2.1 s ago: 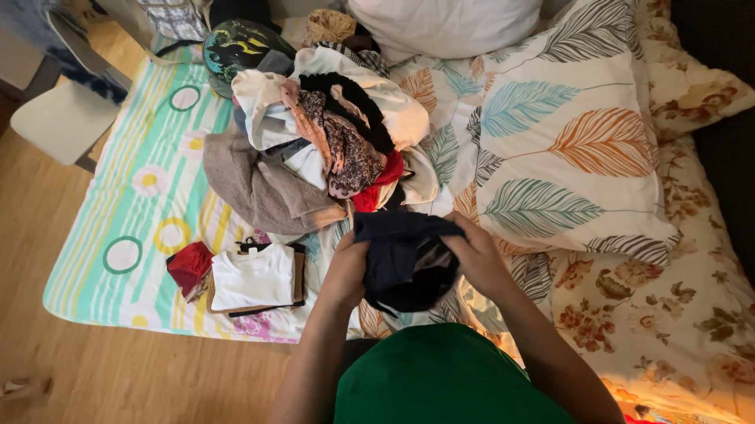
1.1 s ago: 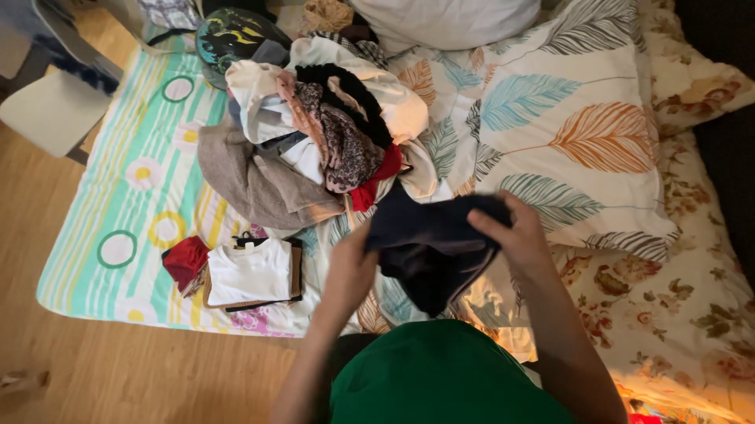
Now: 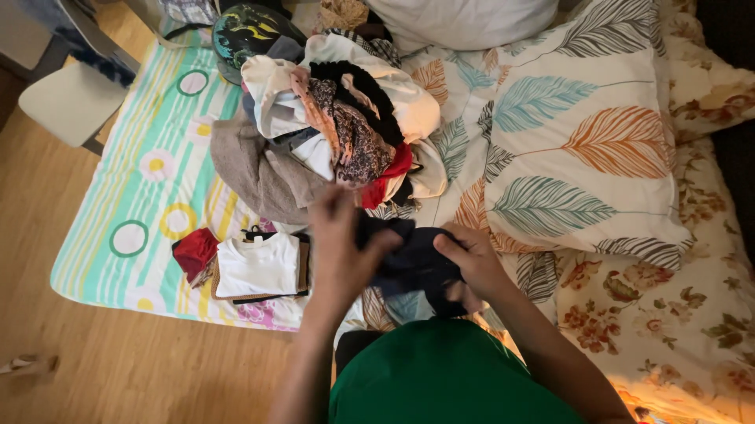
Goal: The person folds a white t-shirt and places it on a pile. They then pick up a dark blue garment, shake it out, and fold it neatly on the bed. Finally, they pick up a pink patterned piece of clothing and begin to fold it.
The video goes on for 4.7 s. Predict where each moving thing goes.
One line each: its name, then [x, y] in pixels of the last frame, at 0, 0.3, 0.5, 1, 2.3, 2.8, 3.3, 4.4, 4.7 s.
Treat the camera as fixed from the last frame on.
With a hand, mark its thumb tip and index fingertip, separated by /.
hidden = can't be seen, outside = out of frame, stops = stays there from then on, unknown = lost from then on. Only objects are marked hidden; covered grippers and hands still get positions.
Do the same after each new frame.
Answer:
dark navy blue shirt: [415, 264] [424, 267] [402, 271] [394, 242] [394, 240] [430, 241] [402, 235] [406, 203] [423, 252]
left hand: [393, 235]/[352, 189] [389, 261]/[394, 247] [345, 230]/[351, 213] [302, 226]/[312, 195] [361, 209]/[358, 194] [416, 240]/[408, 217] [392, 215]/[385, 203] [306, 236]/[297, 211] [349, 317]/[348, 300]
right hand: [440, 239]/[434, 250] [459, 239]/[454, 237] [452, 293]/[449, 266] [516, 210]/[510, 188] [443, 225]/[444, 217] [446, 219]/[440, 215] [442, 275]/[438, 259] [577, 237]/[560, 220] [490, 316]/[478, 300]

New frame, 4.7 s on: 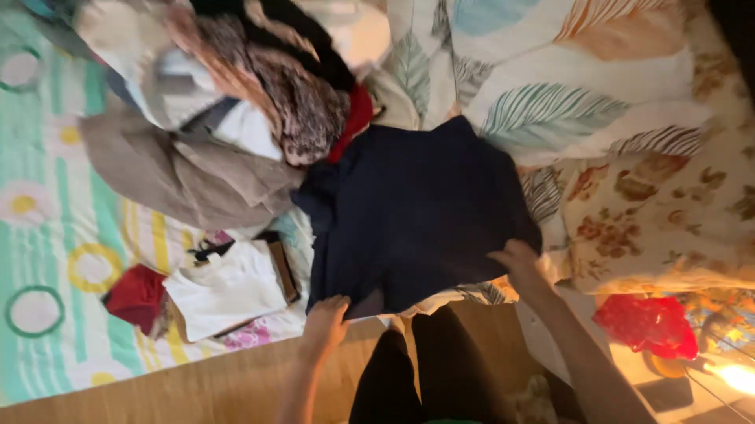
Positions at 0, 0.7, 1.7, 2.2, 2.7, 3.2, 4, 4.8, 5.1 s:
dark navy blue shirt: [415, 218] [406, 239] [401, 225] [398, 212] [404, 249] [404, 250] [400, 242] [405, 237] [408, 240]
left hand: [353, 319]/[345, 301] [330, 274]/[326, 271] [261, 253]/[259, 250] [291, 312]/[284, 303] [304, 310]/[304, 306] [304, 301]/[299, 307] [317, 296]/[314, 296] [309, 289]/[306, 286] [336, 287]/[322, 286]
right hand: [510, 267]/[493, 255] [488, 258]/[494, 257] [512, 227]/[512, 218] [541, 266]/[523, 253] [521, 261]/[516, 256] [502, 266]/[509, 263] [366, 291]/[372, 277] [373, 305]/[361, 299] [395, 287]/[386, 278]

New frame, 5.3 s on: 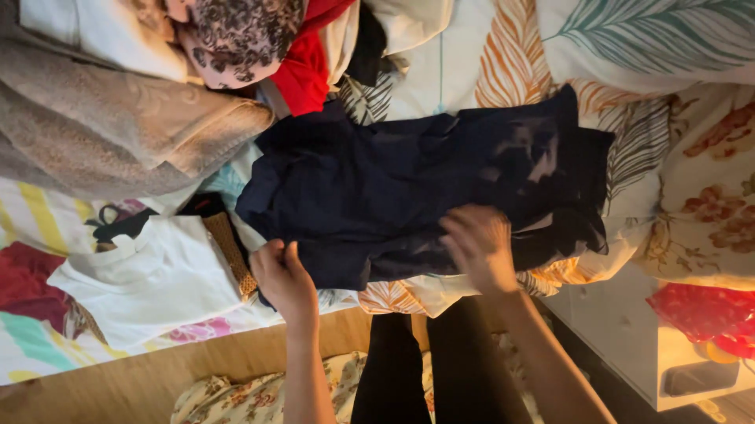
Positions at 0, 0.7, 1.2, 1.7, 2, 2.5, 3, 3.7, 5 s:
dark navy blue shirt: [425, 191] [417, 198] [420, 202] [418, 167] [430, 197] [405, 181] [395, 188] [405, 214] [432, 228]
left hand: [293, 242]/[282, 244] [307, 285]/[317, 280] [303, 305]/[283, 319] [422, 223]/[400, 200] [417, 211]/[397, 191] [285, 117]/[235, 100] [240, 155]/[230, 133] [275, 202]/[239, 204] [604, 254]/[614, 212]
right hand: [445, 238]/[447, 221] [525, 272]/[533, 246] [531, 278]/[517, 244] [520, 205]/[522, 175] [505, 201]/[522, 166] [486, 122]/[492, 80] [533, 141]/[543, 129] [436, 222]/[420, 210] [593, 192]/[617, 176]

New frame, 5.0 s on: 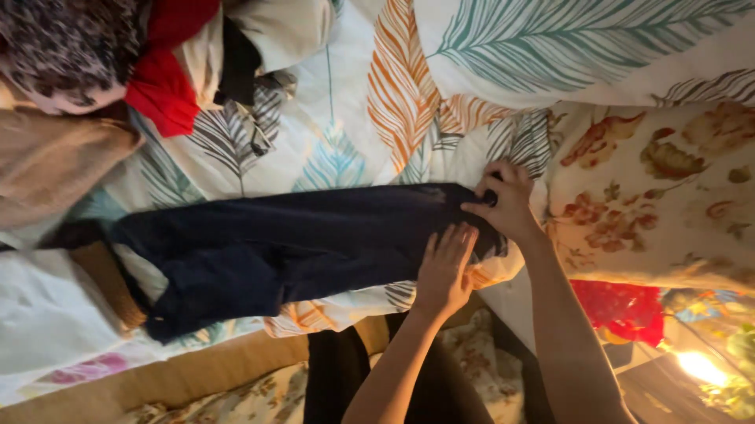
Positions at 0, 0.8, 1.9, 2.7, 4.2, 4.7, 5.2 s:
dark navy blue shirt: [313, 253] [386, 230] [285, 230] [242, 161] [284, 142] [305, 198] outside
left hand: [471, 270]/[473, 231] [515, 275]/[527, 233] [331, 213]/[306, 177] [195, 233]/[140, 189] [203, 205]/[212, 175] [260, 233]/[269, 228] outside
right hand: [464, 210]/[481, 195] [529, 188]/[538, 185] [359, 242]/[400, 207] [391, 215]/[400, 215] [352, 193]/[372, 140] [349, 228]/[358, 205] [65, 328]/[72, 283]

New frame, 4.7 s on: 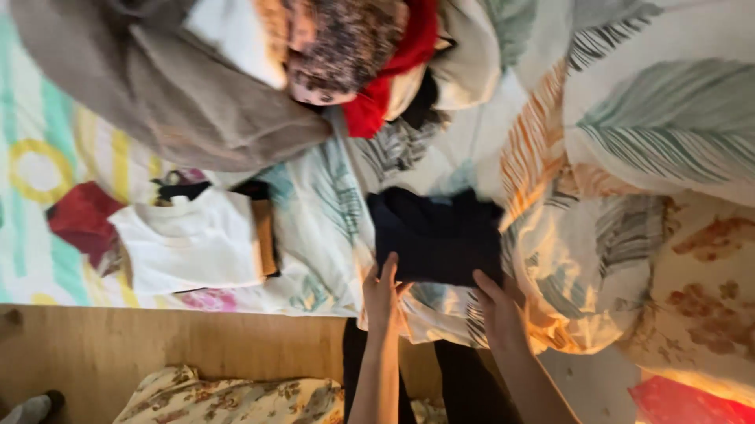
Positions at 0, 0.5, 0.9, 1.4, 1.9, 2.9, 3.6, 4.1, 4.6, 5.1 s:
dark navy blue shirt: [436, 239] [191, 244] [149, 262] stops
pink garment with black pattern: [336, 49] [336, 49] [336, 49] [336, 49] outside [645, 395] outside hidden outside outside
left hand: [390, 259]/[391, 257] [142, 293]/[152, 288] [145, 277]/[111, 274] [211, 249]/[194, 225] [190, 211]/[163, 179] [436, 334]/[465, 242] unknown
right hand: [477, 275]/[483, 257] [256, 296]/[267, 261] [219, 278]/[230, 244] [226, 251]/[232, 217] [293, 54]/[338, 29] unknown

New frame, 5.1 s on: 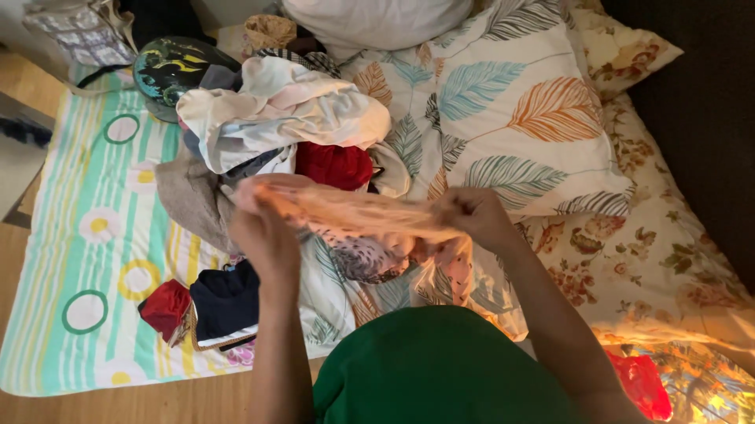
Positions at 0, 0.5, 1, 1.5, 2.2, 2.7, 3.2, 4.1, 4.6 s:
pink garment with black pattern: [366, 230] [367, 242] [380, 233] [404, 231] [350, 232] [369, 227] [381, 224] [405, 248] [411, 244]
left hand: [263, 184]/[285, 188] [365, 230]/[354, 196] [351, 179]/[358, 178] [419, 228]/[395, 215] [292, 184]/[299, 177] [248, 190]/[256, 186] [262, 191]/[270, 185] [389, 226]/[391, 224] [385, 217]/[397, 240]
right hand: [442, 214]/[439, 213] [429, 213]/[419, 209] [414, 225]/[412, 221] [425, 185]/[421, 195] [427, 222]/[424, 222] [514, 178]/[514, 180] [518, 177]/[516, 181] [443, 195]/[443, 199] [452, 196]/[453, 199]

